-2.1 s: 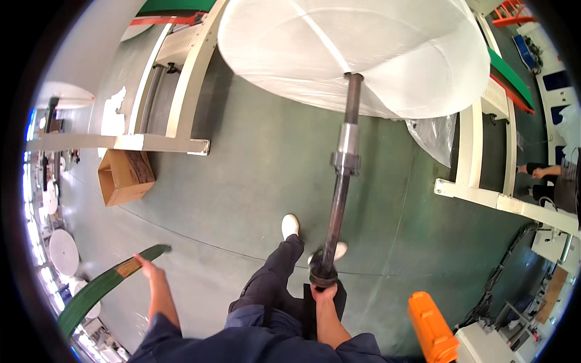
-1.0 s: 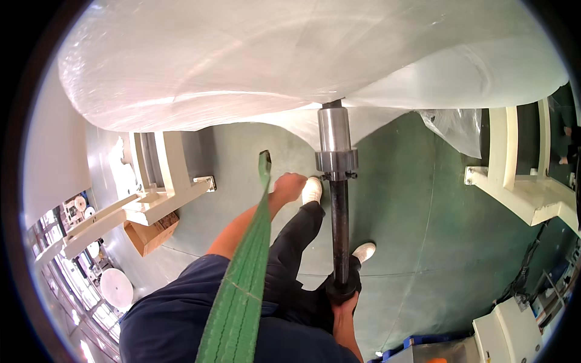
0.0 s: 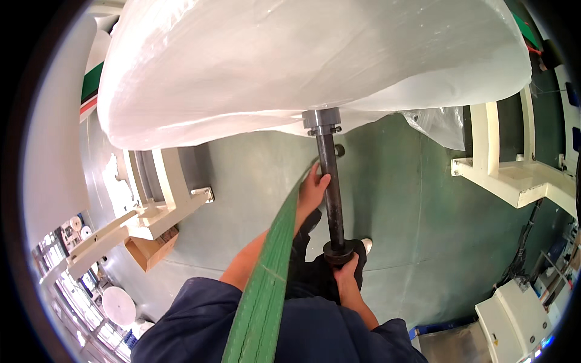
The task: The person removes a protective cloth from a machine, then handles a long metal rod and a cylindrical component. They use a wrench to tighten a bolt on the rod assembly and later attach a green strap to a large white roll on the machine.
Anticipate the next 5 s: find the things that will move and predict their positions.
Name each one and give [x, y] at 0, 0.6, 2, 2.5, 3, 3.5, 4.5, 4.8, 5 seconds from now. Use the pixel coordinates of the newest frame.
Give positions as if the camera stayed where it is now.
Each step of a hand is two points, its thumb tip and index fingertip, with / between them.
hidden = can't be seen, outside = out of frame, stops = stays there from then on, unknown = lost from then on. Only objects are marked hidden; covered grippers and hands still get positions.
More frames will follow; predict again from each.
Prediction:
long metal shaft with collars: [330, 181] [334, 195] [337, 191] [333, 206] [332, 213] stops
green lifting strap: [271, 268] [217, 292] [174, 336] [174, 336] [208, 360] [146, 337] outside outside outside
orange hoist pendant control: [444, 335] [444, 335] [444, 335] [444, 335] [444, 335] [444, 335] [361, 333] [407, 350] [406, 355]
clear plastic wrap: hidden hidden [265, 135] [277, 139] hidden hidden hidden hidden hidden
left hand: [327, 179]/[317, 165] [291, 137]/[273, 121] [200, 199]/[199, 197] [232, 204]/[232, 196] [249, 289]/[249, 274] [225, 300]/[223, 300] [264, 317]/[266, 312] [275, 308]/[272, 304] [260, 303]/[258, 297]
right hand: [353, 249]/[343, 242] [360, 259]/[343, 255] [360, 250]/[342, 236] [365, 258]/[349, 250] [364, 291]/[357, 290] outside outside outside outside

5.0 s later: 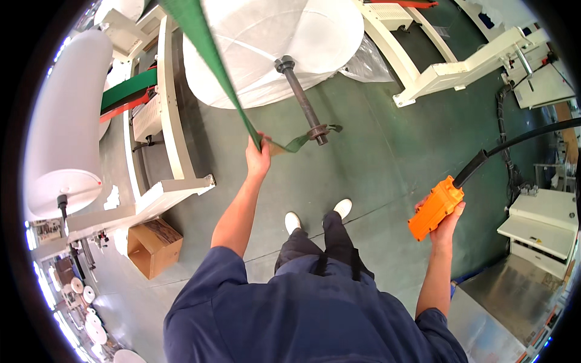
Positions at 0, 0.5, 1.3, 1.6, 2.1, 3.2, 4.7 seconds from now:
green lifting strap: [221, 73] [168, 96] [123, 171] [237, 148] [124, 149] [221, 135] [354, 229]
orange hoist pendant control: [436, 208] [434, 210] [403, 232] [390, 236] [384, 239] [387, 254] [419, 252]
left hand: [263, 142]/[261, 136] [243, 171]/[242, 168] [234, 250]/[230, 239] [235, 266]/[228, 255] [228, 271]/[220, 265] [231, 268]/[221, 262] [297, 248]/[279, 245]
right hand: [468, 202]/[436, 188] [466, 204]/[433, 191] [442, 218]/[402, 212] [430, 220]/[390, 213] [425, 226]/[385, 218] [429, 243]/[390, 232] [453, 225]/[410, 227]

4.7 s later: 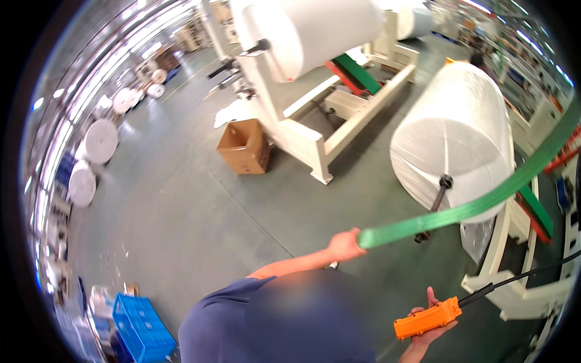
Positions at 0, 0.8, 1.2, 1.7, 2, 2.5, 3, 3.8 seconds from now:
green lifting strap: [472, 209] [495, 261] [498, 251] [466, 248] [456, 219] [444, 218] [426, 248] [421, 234]
orange hoist pendant control: [428, 319] [445, 315] [446, 311] [453, 317] [456, 327] [461, 312] [458, 317] [444, 327]
left hand: [365, 250]/[356, 239] [390, 303]/[393, 291] [386, 302]/[389, 287] [397, 265]/[395, 258] [416, 240]/[413, 232] [419, 230]/[418, 223] [393, 225]/[398, 217] [397, 215]/[395, 206]
right hand: [458, 319]/[437, 298] [480, 308]/[461, 288] [480, 304]/[462, 288] [479, 312]/[461, 298] [479, 330]/[461, 312] [481, 318]/[464, 305] [478, 323]/[461, 311] [466, 336]/[452, 317]

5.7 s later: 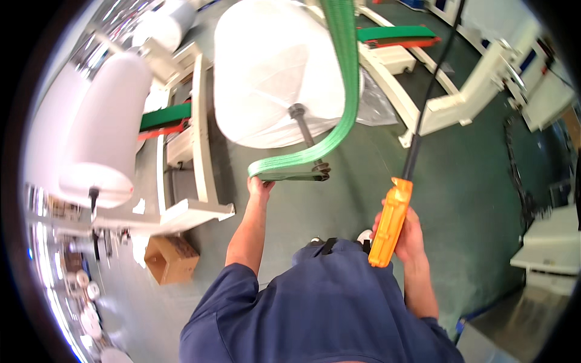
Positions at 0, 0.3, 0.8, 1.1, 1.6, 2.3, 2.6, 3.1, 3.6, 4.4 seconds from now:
green lifting strap: [343, 127] [339, 119] [371, 126] [378, 142] [384, 118] [390, 120] [397, 115] [392, 87] [390, 75] [391, 76]
orange hoist pendant control: [390, 222] [392, 233] [379, 193] [371, 171] [369, 135] [381, 139] [383, 159] [394, 166] stops
left hand: [255, 167]/[257, 169] [259, 170]/[260, 170] [262, 172]/[259, 169] [265, 173]/[264, 166] [264, 172]/[265, 165] [264, 172]/[266, 166] [267, 171]/[267, 164] [264, 165]/[265, 161] stops
right hand: [404, 209]/[385, 206] [408, 222]/[385, 219] [397, 184]/[373, 181] [387, 162]/[368, 161] [384, 125]/[366, 125] [391, 129]/[378, 129] [396, 151]/[383, 149] [408, 160]/[394, 158] stops

